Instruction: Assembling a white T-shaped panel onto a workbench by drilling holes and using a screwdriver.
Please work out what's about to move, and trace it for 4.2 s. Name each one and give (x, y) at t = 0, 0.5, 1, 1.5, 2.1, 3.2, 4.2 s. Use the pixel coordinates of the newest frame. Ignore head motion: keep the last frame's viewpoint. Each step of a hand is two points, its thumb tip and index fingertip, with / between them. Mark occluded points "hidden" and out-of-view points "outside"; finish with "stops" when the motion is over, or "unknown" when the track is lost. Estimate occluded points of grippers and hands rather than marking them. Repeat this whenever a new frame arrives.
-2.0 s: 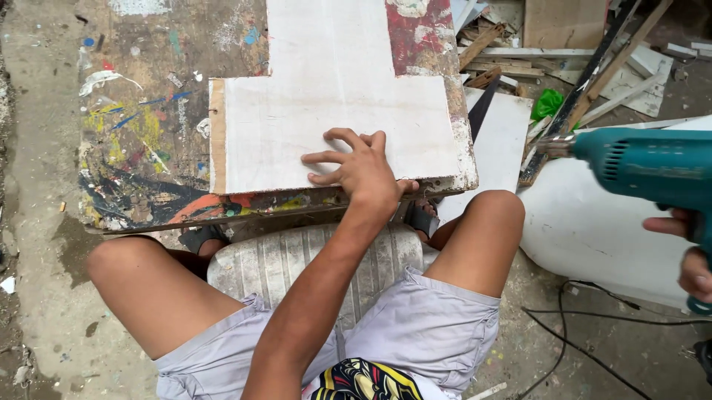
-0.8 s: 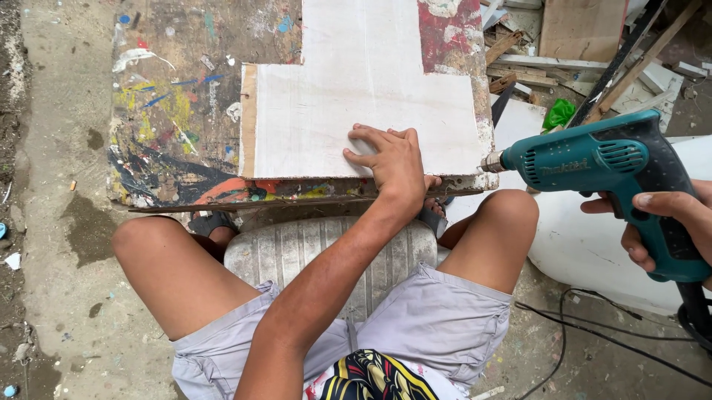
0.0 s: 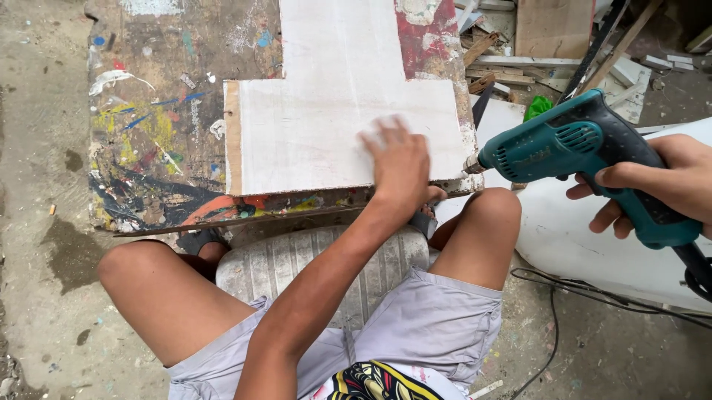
teal corded electric drill: (567, 144) (556, 160) (583, 159) (568, 152) (563, 148) (562, 143) (566, 150)
left hand: (443, 198)/(412, 138) (454, 184)/(467, 144) (456, 185)/(469, 149) (452, 184)/(467, 139) (449, 182)/(465, 139) (456, 187)/(471, 139) (459, 185)/(464, 129)
right hand: (595, 175)/(580, 183) (569, 195)/(562, 208) (590, 197)/(592, 204) (579, 182)/(573, 173) (578, 172)/(578, 178) (576, 173)/(579, 177) (581, 181)/(591, 191)

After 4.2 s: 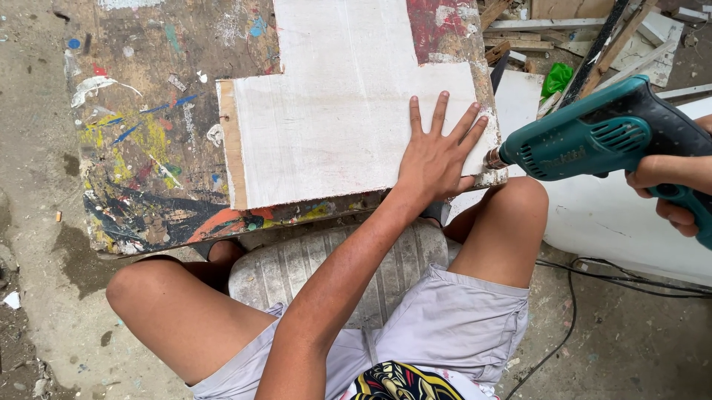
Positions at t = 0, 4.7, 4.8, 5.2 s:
teal corded electric drill: (603, 136) hidden (711, 125) (701, 11)
left hand: (482, 180)/(487, 118) (473, 183)/(481, 127) (481, 180)/(468, 141) (462, 173)/(472, 134)

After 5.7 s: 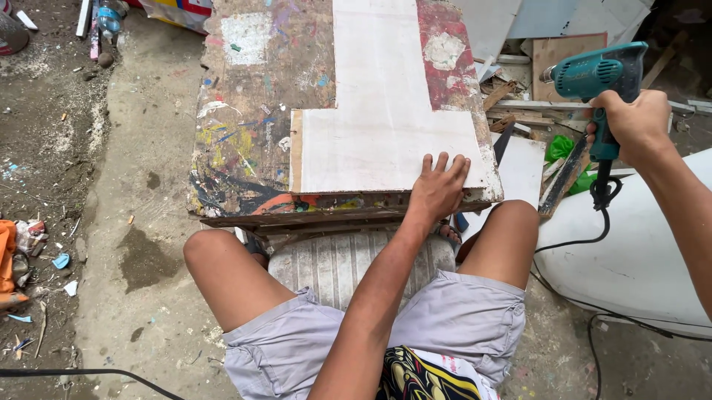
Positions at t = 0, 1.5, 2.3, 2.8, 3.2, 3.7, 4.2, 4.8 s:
teal corded electric drill: (601, 76) (566, 94) (583, 122) (574, 164) (551, 174) (524, 185) (514, 174) (559, 195)
left hand: (461, 191)/(468, 159) (462, 193)/(467, 159) (463, 196)/(465, 159) (464, 197)/(460, 162) (464, 193)/(460, 166) stops
right hand: (595, 102)/(599, 109) (560, 118)/(564, 128) (585, 152)/(580, 150) (575, 204)/(578, 203) (551, 215)/(573, 217) (531, 228)/(549, 214) (523, 214)/(537, 208) (558, 232)/(541, 218)

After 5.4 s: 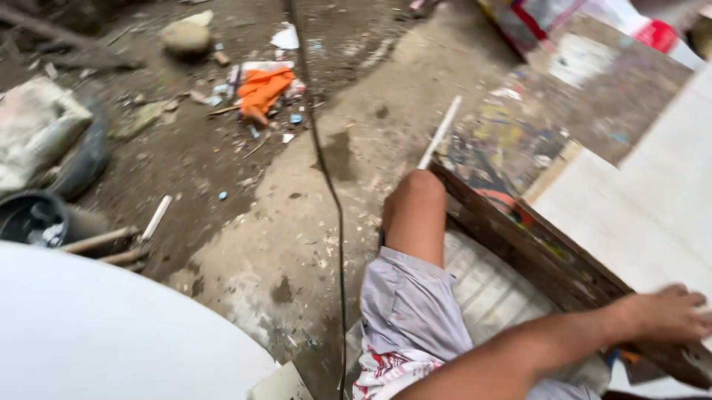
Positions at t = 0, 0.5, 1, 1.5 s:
left hand: (697, 333)/(699, 333) (669, 317)/(707, 317) (673, 336)/outside (672, 331)/(699, 315)

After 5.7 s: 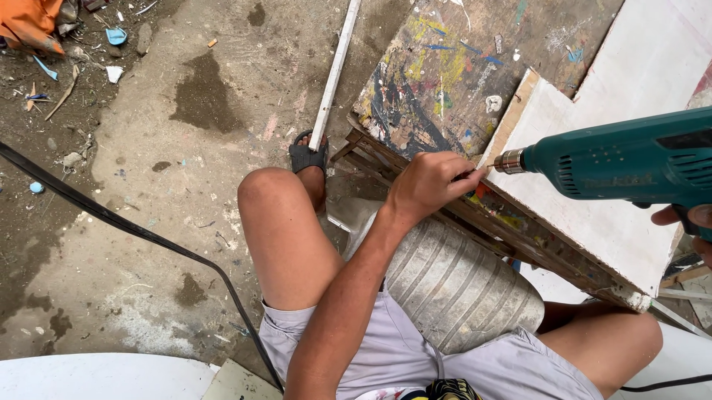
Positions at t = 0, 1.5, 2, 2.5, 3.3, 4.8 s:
teal corded electric drill: hidden hidden hidden (618, 157) (690, 157) (656, 156)

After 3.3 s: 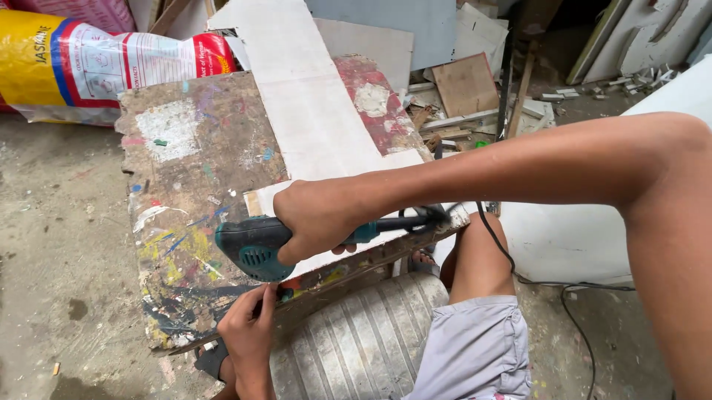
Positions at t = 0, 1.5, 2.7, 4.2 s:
teal corded electric drill: (263, 247) (272, 240) (274, 264) (443, 177)
left hand: (271, 289)/(271, 290) (273, 285)/(274, 287) (392, 281)/(369, 240) (372, 274)/(366, 244)
right hand: (288, 257)/(316, 248) (299, 247)/(310, 236) (305, 267)/(305, 254) (472, 205)/(483, 205)

